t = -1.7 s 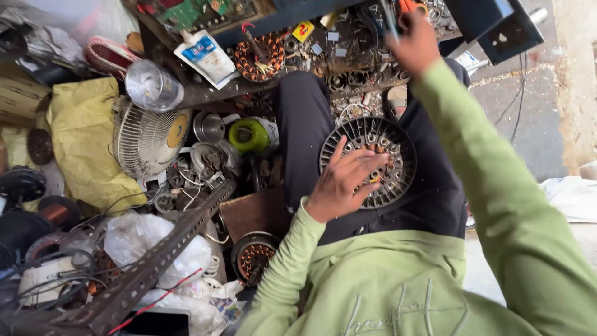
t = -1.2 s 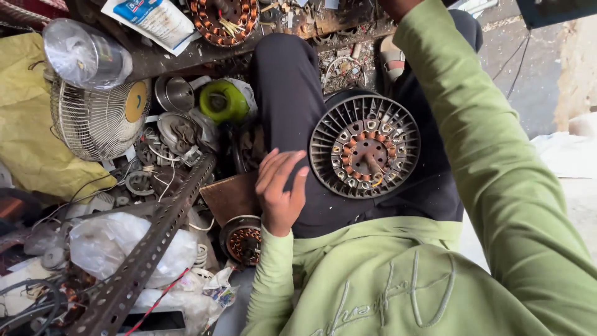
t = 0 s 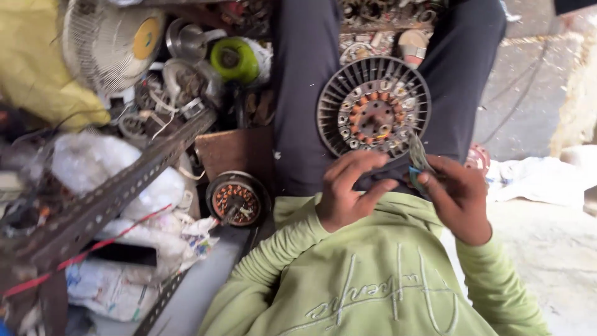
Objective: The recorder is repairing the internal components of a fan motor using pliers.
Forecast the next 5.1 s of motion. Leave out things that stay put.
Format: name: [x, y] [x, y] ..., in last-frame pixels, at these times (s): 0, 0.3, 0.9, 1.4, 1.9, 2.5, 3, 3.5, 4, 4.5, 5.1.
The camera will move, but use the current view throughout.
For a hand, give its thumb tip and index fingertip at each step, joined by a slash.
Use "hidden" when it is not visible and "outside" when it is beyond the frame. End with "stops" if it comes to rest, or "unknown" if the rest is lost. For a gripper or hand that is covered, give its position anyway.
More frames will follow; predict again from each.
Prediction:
fan motor stator with copper coils on a round black vented housing: [376, 118] [376, 118] [376, 118] [376, 118] [376, 118] [376, 118] [376, 118] [370, 90] [376, 89] [373, 91] [359, 89]
metal pliers with one blue grip: [418, 162] [388, 169] [355, 171] [376, 162] [399, 147] [400, 147] [401, 147] [396, 129] [397, 130] [388, 132] [385, 132]
left hand: [394, 182]/[384, 157] [383, 169]/[386, 154] [338, 159]/[347, 166] [368, 159]/[377, 156] [346, 147]/[338, 138] [383, 180]/[389, 178] [366, 178]/[364, 176] [324, 107]/[334, 54] [356, 107]/[361, 50] [355, 108]/[371, 52] [351, 111]/[364, 51]
right hand: [420, 176]/[417, 160] [394, 193]/[395, 169] [355, 194]/[364, 175] [386, 187]/[379, 172] [413, 179]/[409, 182] [414, 186]/[409, 169] [413, 160]/[405, 144] [402, 139]/[402, 133] [403, 137]/[406, 131] [393, 135]/[392, 117] [381, 139]/[380, 122]

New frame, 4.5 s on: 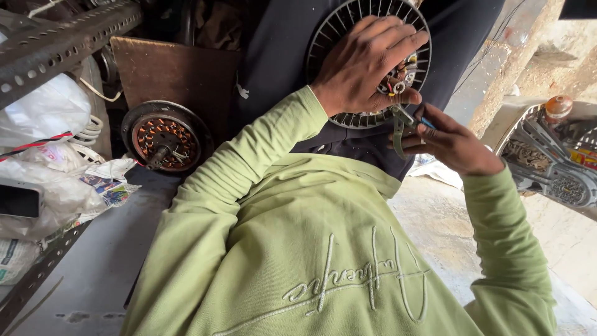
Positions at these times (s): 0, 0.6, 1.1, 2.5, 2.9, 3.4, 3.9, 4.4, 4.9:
fan motor stator with copper coils on a round black vented housing: [375, 70] [376, 70] [386, 67] [459, 65] [459, 65] [459, 65] [423, 101] [401, 99] [391, 109]
metal pliers with one blue grip: [407, 119] [406, 121] [390, 124] [445, 147] [422, 143] [380, 142] [399, 139] [414, 146] [402, 155]
left hand: [416, 105]/[422, 33] [418, 111]/[421, 33] [428, 115]/[420, 31] [444, 155]/[462, 138] [428, 136]/[446, 124] [498, 133]/[472, 49] [483, 123]/[453, 60] [455, 105]/[445, 69] [446, 103]/[431, 75]
right hand: [421, 125]/[405, 102] [410, 131]/[391, 107] [383, 153]/[377, 140] [434, 163]/[441, 133] [410, 166]/[400, 133] [397, 161]/[370, 143] [416, 155]/[400, 137] [416, 148]/[422, 150] [404, 149]/[410, 152]

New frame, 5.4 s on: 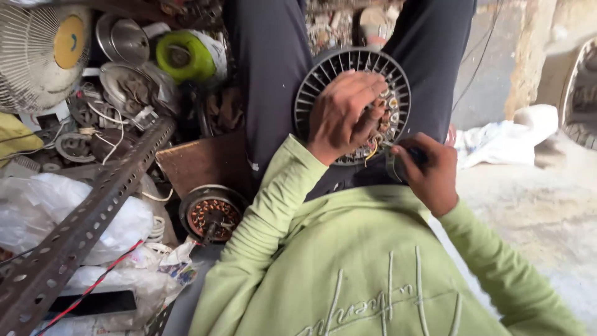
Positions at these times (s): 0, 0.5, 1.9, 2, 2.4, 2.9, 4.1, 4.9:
fan motor stator with copper coils on a round black vented housing: [356, 112] [359, 107] [394, 97] [398, 95] [397, 101] [401, 104] [409, 104] [410, 96]
metal pliers with one blue grip: [396, 152] [401, 147] [395, 137] [398, 139] [413, 140] [404, 149] [432, 132] [410, 128]
left hand: [386, 100]/[384, 78] [388, 102]/[384, 75] [433, 94]/[424, 61] [438, 88]/[426, 59] [429, 74]/[420, 59] [440, 48]/[443, 4] [423, 136]/[422, 120] [426, 133]/[426, 119]
right hand: [396, 148]/[403, 145] [404, 166]/[399, 144] [383, 156]/[396, 152] [384, 155]/[397, 151] [414, 169]/[394, 156] [396, 174]/[399, 165] [438, 145]/[424, 133] [429, 149]/[424, 136]

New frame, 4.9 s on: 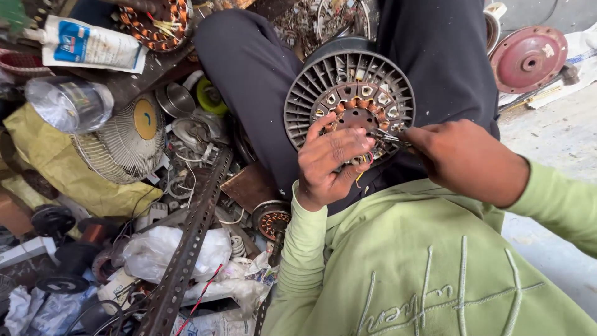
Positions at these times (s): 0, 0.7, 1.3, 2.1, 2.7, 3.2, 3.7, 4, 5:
fan motor stator with copper coils on a round black vented housing: [355, 121] [341, 125] [354, 143] [349, 127] [348, 125] [348, 122] [343, 125] [349, 128] [353, 136]
metal pliers with one blue grip: [394, 140] [418, 148] [419, 154] [410, 147] [408, 153] [438, 129] [424, 131] [414, 166] [409, 151]
left hand: [370, 160]/[369, 145] [363, 159]/[346, 137] [391, 145]/[353, 153] [382, 139]/[365, 84] [378, 139]/[363, 71] [374, 134]/[355, 67] [373, 136]/[350, 77] [357, 126]/[348, 76] [375, 143]/[354, 88]
right hand: [421, 159]/[413, 145] [436, 166]/[432, 155] [435, 169]/[430, 159] [418, 158]/[428, 156] [404, 156]/[408, 151] [446, 158]/[441, 134] [427, 169]/[432, 157] [419, 174]/[426, 163] [419, 167]/[413, 149]

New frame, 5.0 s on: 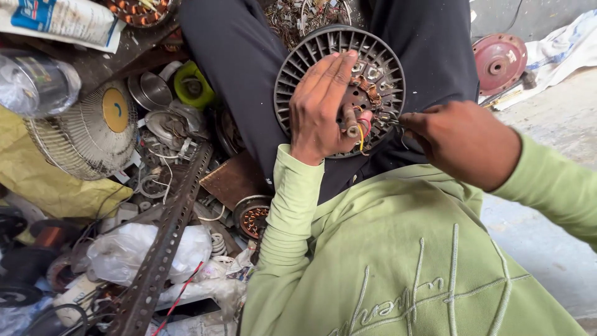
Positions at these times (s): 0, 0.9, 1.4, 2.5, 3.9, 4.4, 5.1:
fan motor stator with copper coils on a round black vented housing: [348, 101] [338, 107] [338, 106] [351, 103] [345, 86] [346, 89] [349, 92]
metal pliers with one blue grip: [398, 123] [392, 127] [397, 130] [408, 134] [399, 111] [407, 123] [403, 120]
left hand: [371, 107]/[349, 48] [368, 116]/[343, 53] [368, 118]/[344, 54] [369, 120]/[328, 64] [388, 128]/[358, 21] [381, 122]/[356, 29] [385, 126]/[359, 26]
right hand: [410, 139]/[402, 122] [400, 138]/[411, 122] [399, 170]/[398, 157] [407, 150]/[411, 135] [408, 121]/[405, 115] [417, 126]/[420, 127] [411, 124]/[421, 127]

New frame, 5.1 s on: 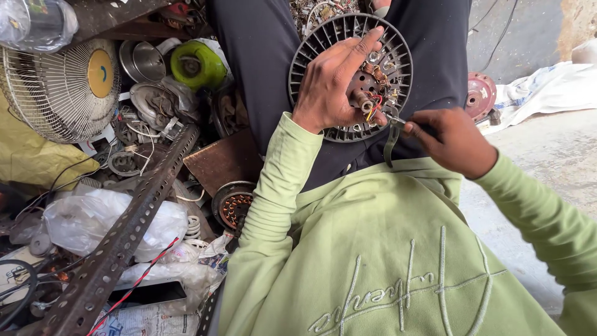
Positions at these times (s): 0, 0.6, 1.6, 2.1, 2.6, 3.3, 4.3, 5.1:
fan motor stator with copper coils on a round black vented housing: [359, 86] [355, 86] [365, 85] [379, 83] [378, 81] [376, 77] [380, 86] [370, 91]
metal pliers with one blue grip: [396, 124] [397, 121] [390, 127] [378, 130] [384, 119] [380, 124] [385, 137] [379, 134]
left hand: [390, 123]/[377, 23] [390, 125]/[376, 22] [393, 131]/[386, 26] [402, 98]/[395, 22] [394, 114]/[377, 21] [398, 110]/[381, 25] [394, 108]/[377, 33] [390, 127]/[374, 40]
right hand: [405, 128]/[411, 133] [398, 128]/[409, 129] [389, 158]/[388, 146] [372, 142]/[379, 135] [384, 138]/[395, 130] [402, 143]/[395, 136] [375, 162]/[395, 162] [383, 146]/[387, 144]

